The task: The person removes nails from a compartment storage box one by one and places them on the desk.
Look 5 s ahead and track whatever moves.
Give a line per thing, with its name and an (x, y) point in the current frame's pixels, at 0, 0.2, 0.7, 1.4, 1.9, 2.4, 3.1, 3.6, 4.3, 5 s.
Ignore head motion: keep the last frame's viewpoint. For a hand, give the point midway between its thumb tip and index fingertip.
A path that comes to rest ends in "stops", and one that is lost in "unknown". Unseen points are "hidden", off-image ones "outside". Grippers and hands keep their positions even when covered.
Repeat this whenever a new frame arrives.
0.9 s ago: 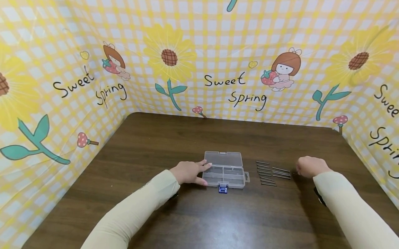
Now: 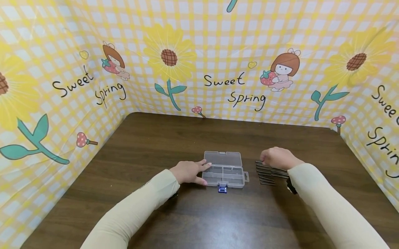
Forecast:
small thin metal nail: (258, 161) (249, 160) (221, 161) (214, 165) hidden hidden hidden hidden hidden hidden
right hand: (255, 162) (244, 160) (217, 162) (210, 167) (208, 172) (209, 172) (210, 172) (212, 172) (212, 170) (216, 167)

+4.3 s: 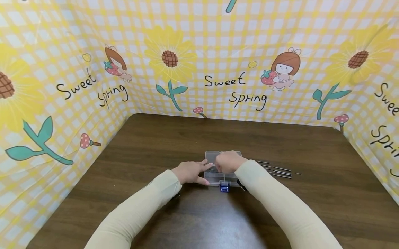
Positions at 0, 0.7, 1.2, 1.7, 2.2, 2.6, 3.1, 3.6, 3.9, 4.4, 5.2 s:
small thin metal nail: (297, 174) (297, 174) (297, 174) (297, 174) (297, 174) (297, 174) (297, 174) (297, 174) (298, 174) (297, 174) (271, 164)
right hand: (213, 170) (217, 167) (234, 167) (255, 168) (274, 174) (288, 175) (300, 175) (298, 178) (297, 178) (296, 177) (266, 166)

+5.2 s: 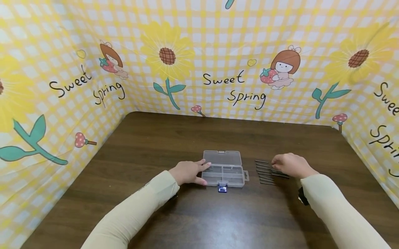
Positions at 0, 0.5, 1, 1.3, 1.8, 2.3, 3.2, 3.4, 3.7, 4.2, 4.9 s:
small thin metal nail: (269, 164) (248, 162) (228, 160) (217, 162) hidden hidden hidden hidden hidden hidden hidden
right hand: (264, 166) (244, 164) (223, 161) (213, 162) (205, 169) (207, 172) (209, 171) (209, 171) (209, 171) (221, 165) (267, 164)

